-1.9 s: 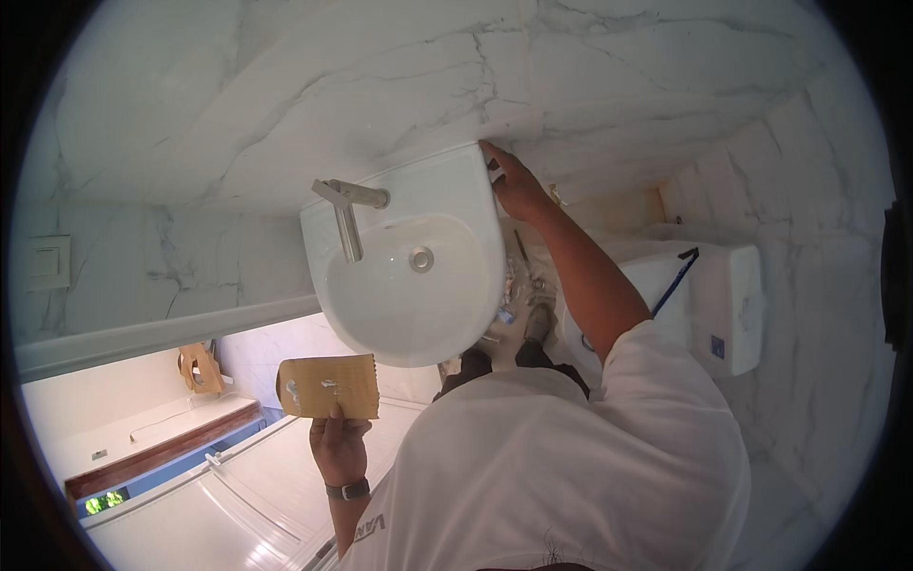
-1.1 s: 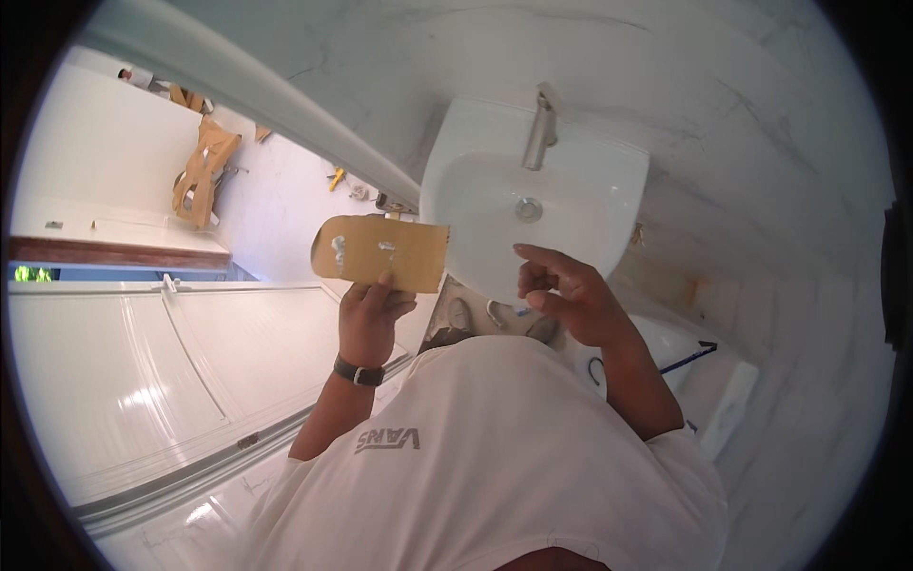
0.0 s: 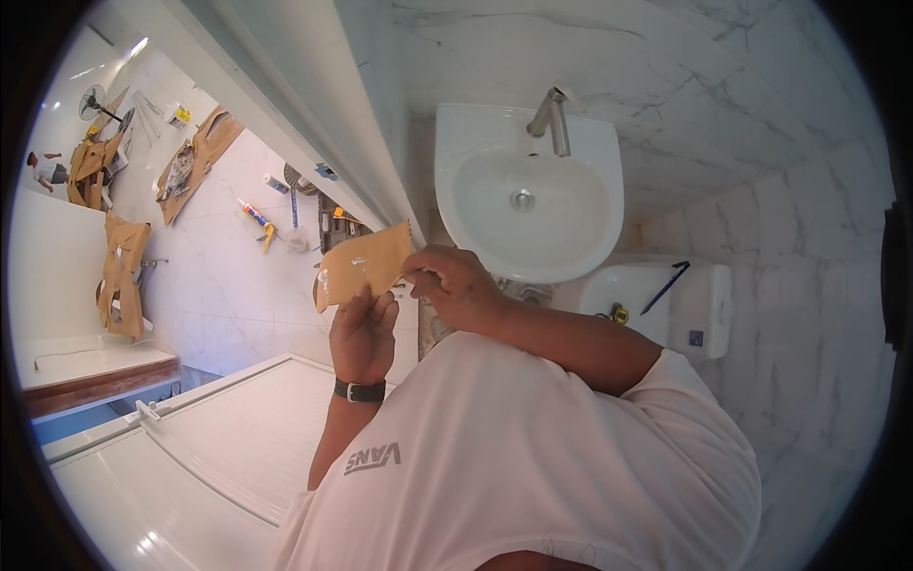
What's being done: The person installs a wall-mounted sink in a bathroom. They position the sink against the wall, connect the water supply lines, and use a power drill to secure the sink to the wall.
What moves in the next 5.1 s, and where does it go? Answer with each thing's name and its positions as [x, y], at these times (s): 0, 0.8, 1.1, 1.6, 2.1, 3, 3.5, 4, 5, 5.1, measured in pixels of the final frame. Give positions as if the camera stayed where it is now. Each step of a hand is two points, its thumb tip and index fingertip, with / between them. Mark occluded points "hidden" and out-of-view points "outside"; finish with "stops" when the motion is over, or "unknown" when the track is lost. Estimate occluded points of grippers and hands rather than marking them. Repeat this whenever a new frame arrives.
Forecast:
brown cardboard piece with sealant smears: [362, 266] [370, 280] [350, 306] [316, 332] [267, 311] [174, 283] [167, 386] [163, 412] stops
left hand: [356, 289]/[366, 281] [370, 300]/[379, 299] [357, 323]/[363, 318] [337, 347]/[338, 348] [274, 321]/[274, 322] [181, 288]/[182, 290] [170, 386]/[170, 386] [165, 412]/[165, 411] stops
right hand: [413, 278]/[408, 271] [457, 283]/[432, 254] [520, 274]/[507, 254] [595, 278]/[581, 261] [457, 282]/[441, 263] [380, 255]/[382, 249] [210, 201]/[214, 195] [187, 251]/[188, 253] [135, 330]/[138, 322] [138, 342]/[141, 334]

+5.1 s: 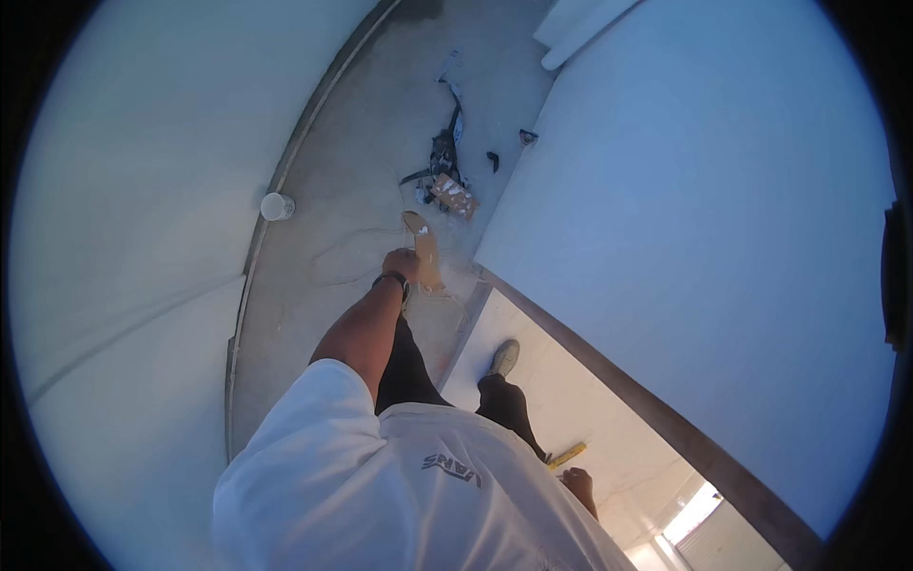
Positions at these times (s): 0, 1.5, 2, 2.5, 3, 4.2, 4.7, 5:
left hand: [416, 256]/[414, 255] [296, 328]/[295, 304] [389, 334]/[388, 315] [504, 400]/[502, 374] [556, 397]/[556, 373] [685, 422]/[685, 405] [701, 435]/[701, 417] [705, 438]/[708, 422]
right hand: [558, 476]/[562, 471] [403, 495]/[398, 491] [443, 517]/[450, 516] [425, 498]/[425, 496] [511, 520]/[505, 516] [608, 501]/[601, 498] [620, 489]/[613, 487] [634, 499]/[626, 501]

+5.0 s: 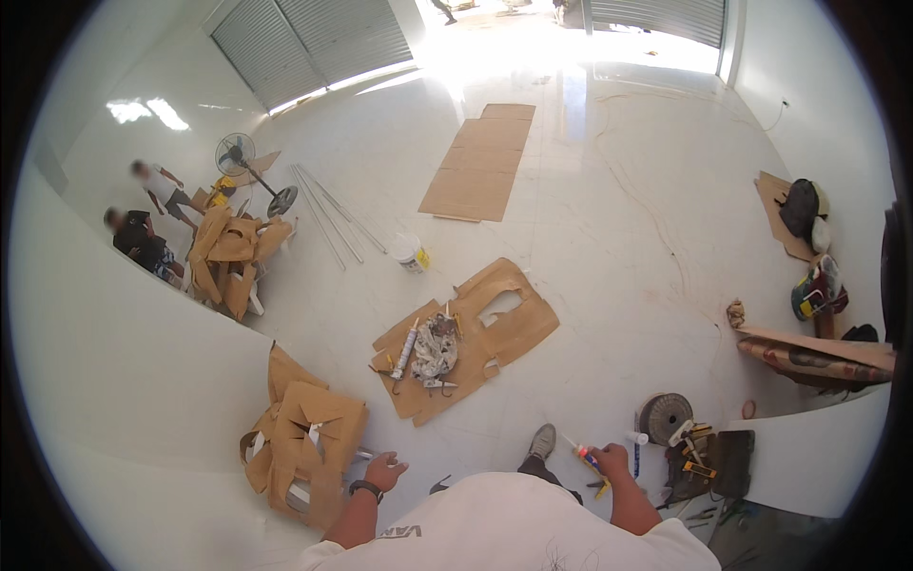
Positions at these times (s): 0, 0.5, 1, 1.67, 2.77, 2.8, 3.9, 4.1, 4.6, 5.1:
left hand: [406, 465]/[393, 454] [521, 489]/[529, 455] outside unknown
right hand: [594, 449]/[602, 453] [587, 519]/[584, 518] outside/[680, 563] unknown

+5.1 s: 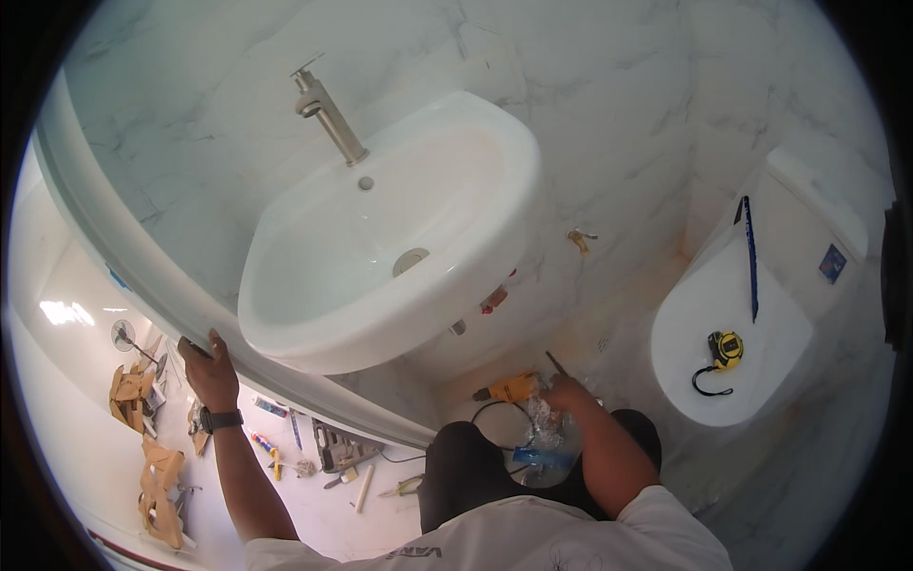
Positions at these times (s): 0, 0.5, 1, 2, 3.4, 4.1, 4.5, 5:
left hand: [211, 332]/[191, 332] [220, 331]/[196, 336] [238, 340]/[205, 339] [330, 354]/[286, 331] [279, 224]/[262, 214] [312, 239]/[280, 228] [288, 218]/[267, 214] [305, 218]/[261, 215]
right hand: [539, 395]/[554, 385] [549, 418]/[564, 401] [572, 423]/[588, 416] [587, 412]/[586, 401] [573, 439]/[581, 428] [574, 437]/[582, 425] [573, 438]/[580, 427] [569, 443]/[576, 432]

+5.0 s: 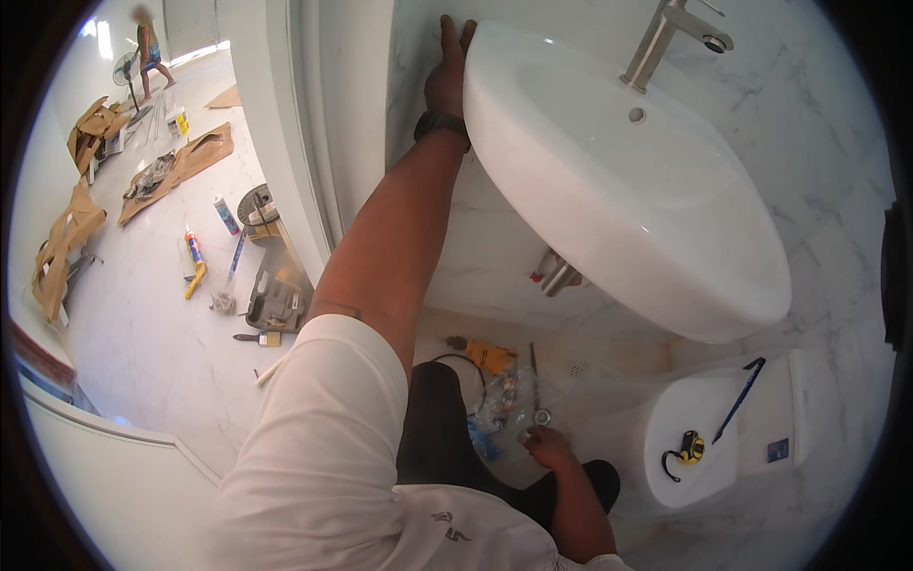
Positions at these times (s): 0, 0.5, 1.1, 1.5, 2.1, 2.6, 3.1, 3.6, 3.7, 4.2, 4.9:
braided steel water supply hose: hidden hidden hidden hidden hidden [593, 236] [593, 236] [593, 236] [593, 236] [593, 236] [605, 281]
left hand: [485, 66]/[450, 22] [482, 108]/[456, 69] [448, 178]/[451, 149] [416, 174]/[419, 154] [494, 387]/[496, 375] [541, 359]/[528, 364] [510, 341]/[502, 353] [565, 381]/[547, 371] [546, 361]/[532, 349] [516, 220]/[508, 207] [561, 237]/[556, 239]
right hand: [522, 441]/[528, 433] [520, 439]/[529, 429] [520, 430]/[528, 419] [521, 430]/[527, 419] [535, 406]/[529, 407] [536, 381]/[506, 368] [544, 378]/[540, 358] [546, 356]/[522, 351] [532, 346]/[510, 341] [500, 366]/[503, 357] [563, 330]/[566, 333]

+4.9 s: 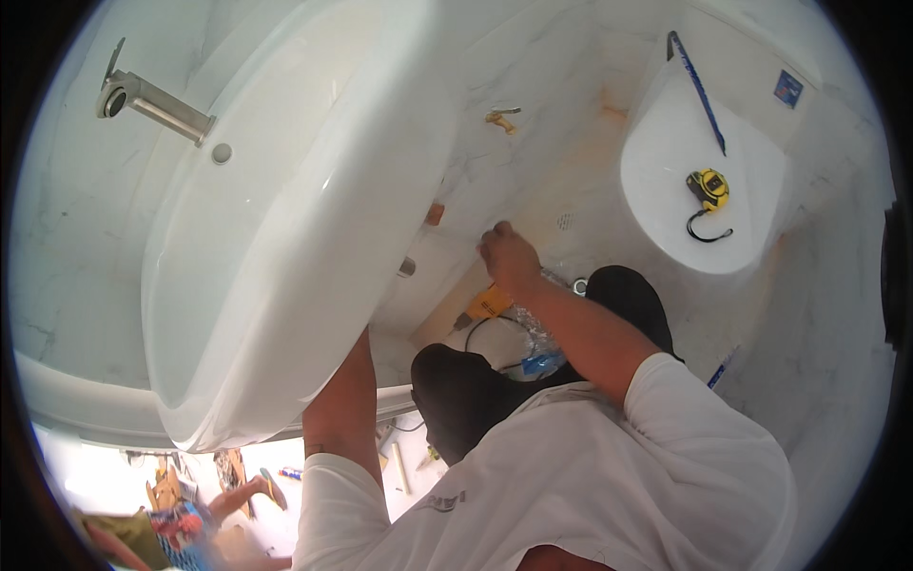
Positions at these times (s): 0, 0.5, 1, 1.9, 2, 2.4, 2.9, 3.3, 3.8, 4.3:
braided steel water supply hose: [431, 202] [472, 206] [401, 220] [388, 58] [383, 61] [375, 65] [364, 70] [356, 71] stops
left hand: [379, 210]/[385, 210] [359, 207]/[365, 196] [375, 201]/[380, 197] [345, 189]/[348, 180] [336, 213]/[339, 208] [455, 307]/[445, 292] [398, 124]/[382, 125] [388, 129]/[377, 133] stops
right hand: [481, 248]/[489, 243] [447, 163]/[451, 161] [451, 259]/[453, 240] [408, 149]/[417, 149] [406, 152]/[414, 151] [407, 160]/[409, 158] [405, 167]/[396, 155] [411, 177]/[403, 165] stops

